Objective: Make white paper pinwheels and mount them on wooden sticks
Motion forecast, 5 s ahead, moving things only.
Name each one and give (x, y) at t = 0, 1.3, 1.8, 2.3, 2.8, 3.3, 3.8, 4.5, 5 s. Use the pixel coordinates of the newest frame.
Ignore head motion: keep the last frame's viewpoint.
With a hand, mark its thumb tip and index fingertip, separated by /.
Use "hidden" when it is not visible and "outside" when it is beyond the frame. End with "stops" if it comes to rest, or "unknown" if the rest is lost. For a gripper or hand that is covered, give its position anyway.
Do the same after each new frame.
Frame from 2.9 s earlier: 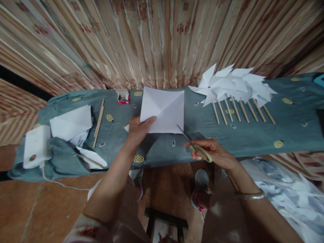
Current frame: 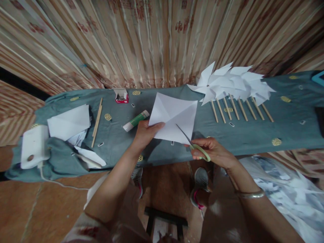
creased white paper square: (172, 118) (173, 119) (169, 117) (173, 124) (185, 146) (196, 115) (173, 115) (153, 103) (154, 105)
scissors with light green handles: (192, 144) (193, 144) (194, 145) (221, 127) (204, 136) (220, 119) (199, 119) (174, 145) (171, 146)
left hand: (165, 124)/(162, 125) (166, 125)/(164, 126) (163, 123)/(160, 123) (165, 129)/(161, 130) (175, 145)/(170, 146) (176, 134)/(174, 119) (180, 131)/(175, 125) (160, 115)/(155, 113) (162, 117)/(157, 113)
right hand: (190, 153)/(184, 150) (190, 152)/(187, 151) (192, 155)/(188, 152) (214, 131)/(209, 126) (195, 140)/(198, 130) (203, 122)/(211, 119) (185, 123)/(190, 121) (166, 150)/(166, 150) (164, 152)/(165, 154)

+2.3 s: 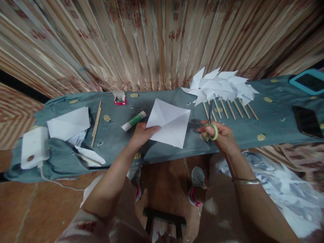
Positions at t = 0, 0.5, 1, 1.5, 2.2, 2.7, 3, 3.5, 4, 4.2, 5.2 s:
creased white paper square: (168, 123) (179, 143) (188, 114) (168, 115) (149, 104) (151, 105) (152, 106) (153, 106) (152, 106) (152, 106) (158, 108)
scissors with light green handles: (210, 124) (197, 133) (209, 117) (191, 118) (169, 141) (166, 142) (167, 142) (167, 142) (167, 141) (167, 142) (169, 140)
left hand: (161, 128)/(158, 129) (171, 142)/(167, 144) (171, 131)/(169, 118) (174, 128)/(170, 124) (156, 115)/(152, 113) (158, 116)/(154, 113) (158, 117)/(155, 114) (159, 117)/(155, 114) (158, 117)/(155, 114) (158, 117)/(155, 114) (161, 122)/(159, 121)
right hand: (204, 128)/(201, 124) (188, 137)/(191, 127) (195, 120)/(202, 117) (178, 121)/(184, 120) (162, 145)/(162, 147) (160, 147)/(161, 150) (161, 146)/(162, 150) (161, 146)/(162, 151) (160, 148)/(162, 150) (160, 148)/(162, 149) (162, 146)/(164, 147)

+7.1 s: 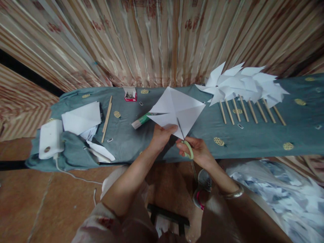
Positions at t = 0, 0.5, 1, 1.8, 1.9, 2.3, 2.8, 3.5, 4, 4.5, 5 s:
creased white paper square: (176, 111) (176, 112) (175, 112) (178, 114) (187, 118) (191, 126) (191, 113) (166, 104) (168, 104) stops
scissors with light green handles: (184, 140) (184, 140) (184, 140) (222, 127) (227, 125) (223, 126) (218, 124) (192, 144) (188, 144) stops
left hand: (178, 127)/(175, 128) (178, 127)/(176, 127) (178, 127)/(175, 127) (175, 130)/(173, 123) (177, 132)/(175, 128) (178, 135)/(177, 137) (179, 119)/(181, 117) (155, 108)/(157, 105) (157, 108)/(160, 106) (159, 109)/(161, 106) (159, 109)/(162, 108)
right hand: (175, 146)/(177, 147) (176, 145)/(178, 147) (174, 145)/(178, 148) (218, 128)/(208, 130) (223, 125)/(211, 126) (207, 132)/(210, 130) (202, 126)/(205, 123) (189, 147)/(182, 148) (184, 150)/(180, 152) stops

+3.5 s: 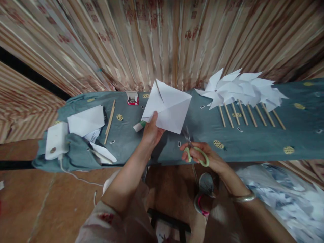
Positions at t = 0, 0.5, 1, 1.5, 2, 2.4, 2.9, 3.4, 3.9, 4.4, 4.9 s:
creased white paper square: (167, 107) (168, 108) (169, 109) (169, 109) (168, 109) (171, 111) (172, 111) (175, 115) stops
left hand: (156, 111)/(158, 109) (158, 112)/(160, 109) (159, 112)/(161, 110) (160, 112)/(162, 112) (158, 112)/(160, 110) (161, 114)/(164, 114) (163, 114)/(165, 114) (167, 116)/(168, 117) stops
right hand: (188, 149)/(182, 150) (183, 152)/(180, 154) (182, 151)/(180, 154) (181, 151)/(179, 154) (180, 152)/(180, 153) (180, 150)/(180, 153) (180, 151)/(181, 152) (181, 149)/(182, 151) stops

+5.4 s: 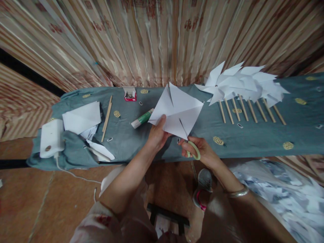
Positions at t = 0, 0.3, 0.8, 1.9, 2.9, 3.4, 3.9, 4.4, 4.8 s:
creased white paper square: (176, 112) (173, 111) (176, 113) (176, 113) (169, 109) (185, 128) (189, 131) (189, 115) (178, 115)
scissors with light green handles: (188, 140) (186, 142) (189, 140) (187, 140) (192, 149) (227, 125) (220, 125) (217, 119) (205, 120)
left hand: (167, 114)/(168, 114) (163, 115)/(167, 113) (167, 116)/(167, 114) (166, 116)/(167, 114) (161, 111)/(161, 108) (177, 124)/(177, 121) (172, 114)/(180, 119) (182, 120)/(185, 118) (184, 124)/(178, 119)
right hand: (181, 144)/(181, 148) (179, 147)/(179, 148) (180, 145)/(181, 148) (178, 145)/(180, 148) (188, 155)/(185, 157) (213, 130)/(215, 124) (205, 132)/(209, 126) (202, 122)/(206, 120) (191, 121)/(194, 121)

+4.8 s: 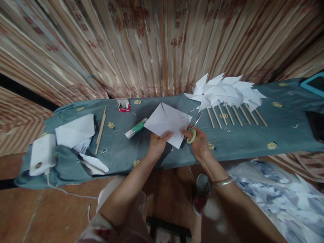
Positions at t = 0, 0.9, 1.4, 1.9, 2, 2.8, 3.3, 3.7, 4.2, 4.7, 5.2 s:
creased white paper square: (169, 124) (156, 114) (159, 115) (160, 116) (160, 116) (158, 116) (161, 118) (163, 119) (164, 119) (166, 120) (167, 122)
scissors with light green handles: (194, 128) (174, 153) (174, 151) (174, 151) (174, 151) (174, 150) (175, 149) (176, 149) (177, 148) stops
left hand: (175, 132)/(170, 128) (161, 123)/(158, 121) (164, 125)/(161, 123) (164, 126)/(162, 123) (164, 126)/(162, 123) (162, 127)/(160, 125) (166, 129)/(163, 127) (167, 130)/(164, 127) (169, 131)/(166, 128) (170, 132)/(168, 129) (171, 134)/(169, 132)
right hand: (181, 129)/(185, 128) (167, 156)/(166, 160) (167, 156)/(168, 160) (167, 156)/(168, 159) (167, 156)/(168, 159) (167, 157)/(169, 158) (168, 156)/(170, 157) (168, 156)/(171, 157) (169, 155)/(173, 157) stops

